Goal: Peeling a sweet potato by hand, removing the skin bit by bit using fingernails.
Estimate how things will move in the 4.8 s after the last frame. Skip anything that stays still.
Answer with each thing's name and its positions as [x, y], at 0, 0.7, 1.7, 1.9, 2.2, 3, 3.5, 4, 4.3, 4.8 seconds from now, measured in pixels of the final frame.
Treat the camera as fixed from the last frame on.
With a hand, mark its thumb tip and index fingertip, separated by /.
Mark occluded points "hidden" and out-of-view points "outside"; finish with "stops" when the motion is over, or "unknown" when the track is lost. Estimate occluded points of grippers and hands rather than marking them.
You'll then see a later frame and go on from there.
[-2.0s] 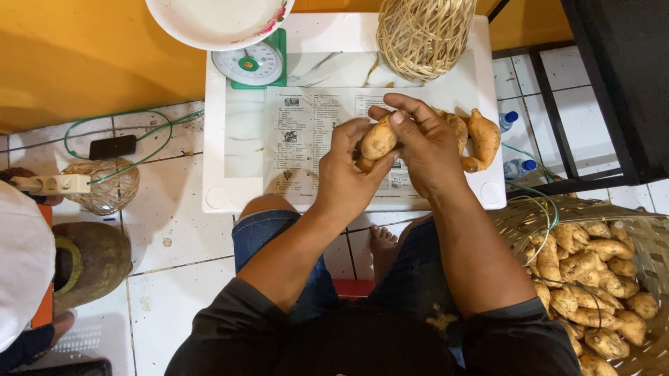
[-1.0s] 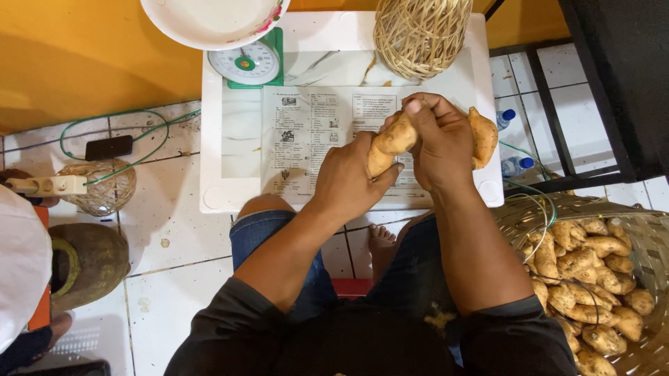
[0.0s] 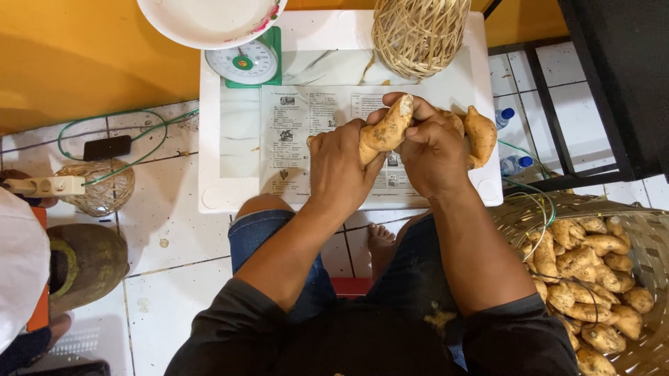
right hand: [410, 136]/[385, 96] [421, 109]/[407, 83] [413, 134]/[389, 102] [427, 115]/[386, 96] [407, 141]/[382, 97] [408, 121]/[396, 87] [410, 133]/[392, 100] [408, 126]/[386, 96] [407, 139]/[384, 99] [409, 133]/[389, 107]

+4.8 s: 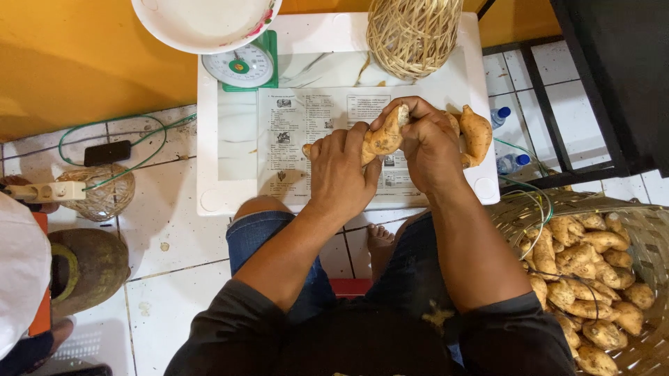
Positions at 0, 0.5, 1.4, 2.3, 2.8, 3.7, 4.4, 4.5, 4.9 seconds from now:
long curved sweet potato: [376, 142] [374, 144] [372, 171] [369, 168] [369, 166] [365, 166] [364, 175] [363, 176] [362, 166]
left hand: [378, 160]/[365, 128] [380, 162]/[363, 133] [375, 196]/[367, 169] [368, 192]/[363, 164] [369, 191]/[363, 165] [369, 190]/[362, 164] [360, 197]/[361, 168] [361, 197]/[362, 170] [360, 189]/[358, 162]
right hand: [402, 133]/[382, 108] [397, 147]/[373, 106] [397, 160]/[371, 133] [390, 157]/[368, 135] [389, 131]/[368, 130] [387, 149]/[367, 132] [387, 163]/[371, 149] [375, 160]/[368, 146] [420, 130]/[411, 124]

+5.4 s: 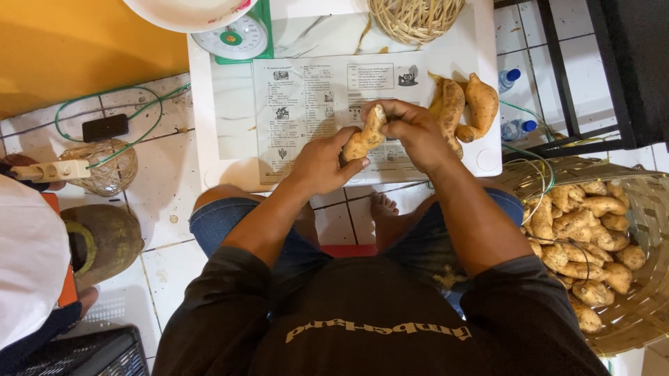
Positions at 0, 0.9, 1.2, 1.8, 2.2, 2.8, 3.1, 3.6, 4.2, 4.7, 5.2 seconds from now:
right hand: [382, 130]/[366, 105] [386, 125]/[365, 106] [385, 128]/[366, 108] [382, 113]/[365, 106] [383, 125]/[364, 108] [380, 110]/[368, 109] [407, 106]/[403, 108] [379, 123]/[370, 101] [383, 112]/[369, 102] [382, 122]/[369, 106] [379, 116]/[363, 101]

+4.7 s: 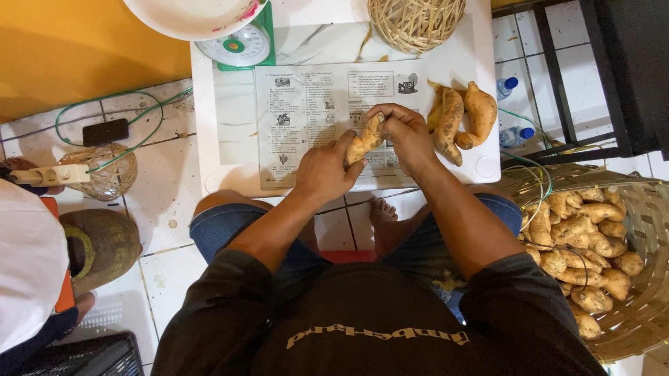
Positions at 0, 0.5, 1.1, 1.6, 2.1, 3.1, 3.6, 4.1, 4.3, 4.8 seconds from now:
right hand: [382, 130]/[369, 115] [379, 124]/[363, 109] [373, 108]/[369, 115] [397, 105]/[390, 107] [379, 130]/[367, 111] [380, 124]/[369, 114] [383, 133]/[364, 111] [386, 123]/[364, 111] [385, 132]/[366, 113] [388, 125]/[368, 115]

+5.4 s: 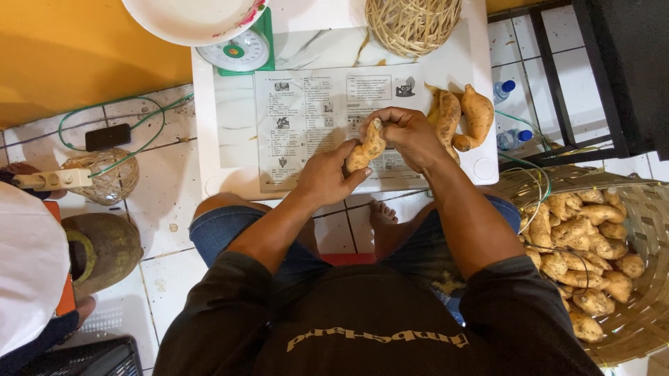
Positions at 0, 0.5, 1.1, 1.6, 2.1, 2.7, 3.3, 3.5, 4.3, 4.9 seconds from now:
right hand: [378, 139]/[364, 122] [381, 137]/[363, 119] [383, 130]/[364, 118] [380, 134]/[364, 120] [379, 138]/[363, 119] [376, 139]/[358, 118] [401, 115]/[391, 107] [380, 114]/[378, 99] [376, 129]/[366, 115] [401, 114]/[398, 118]

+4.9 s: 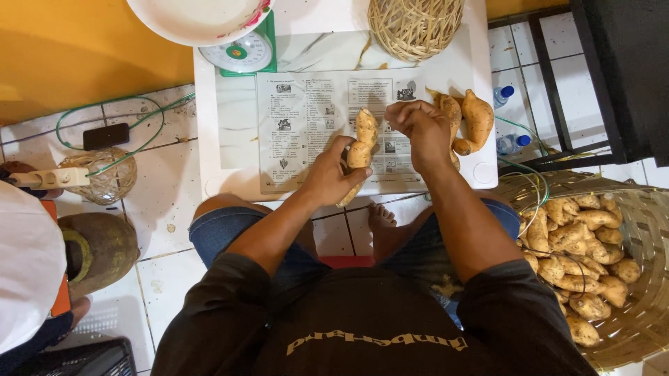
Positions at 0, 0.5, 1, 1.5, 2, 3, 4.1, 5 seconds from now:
left hand: [368, 170]/[355, 143] [369, 172]/[360, 145] [370, 173]/[361, 147] [366, 169]/[357, 141] [368, 172]/[359, 143] [362, 171]/[362, 142] [364, 172]/[365, 146] [365, 179]/[366, 153]
right hand: [404, 118]/[401, 121] [378, 131]/[373, 113] [380, 131]/[373, 119] [386, 114]/[385, 104] [378, 130]/[371, 113] [375, 130]/[367, 114] [401, 114]/[395, 122] [383, 127]/[372, 118]

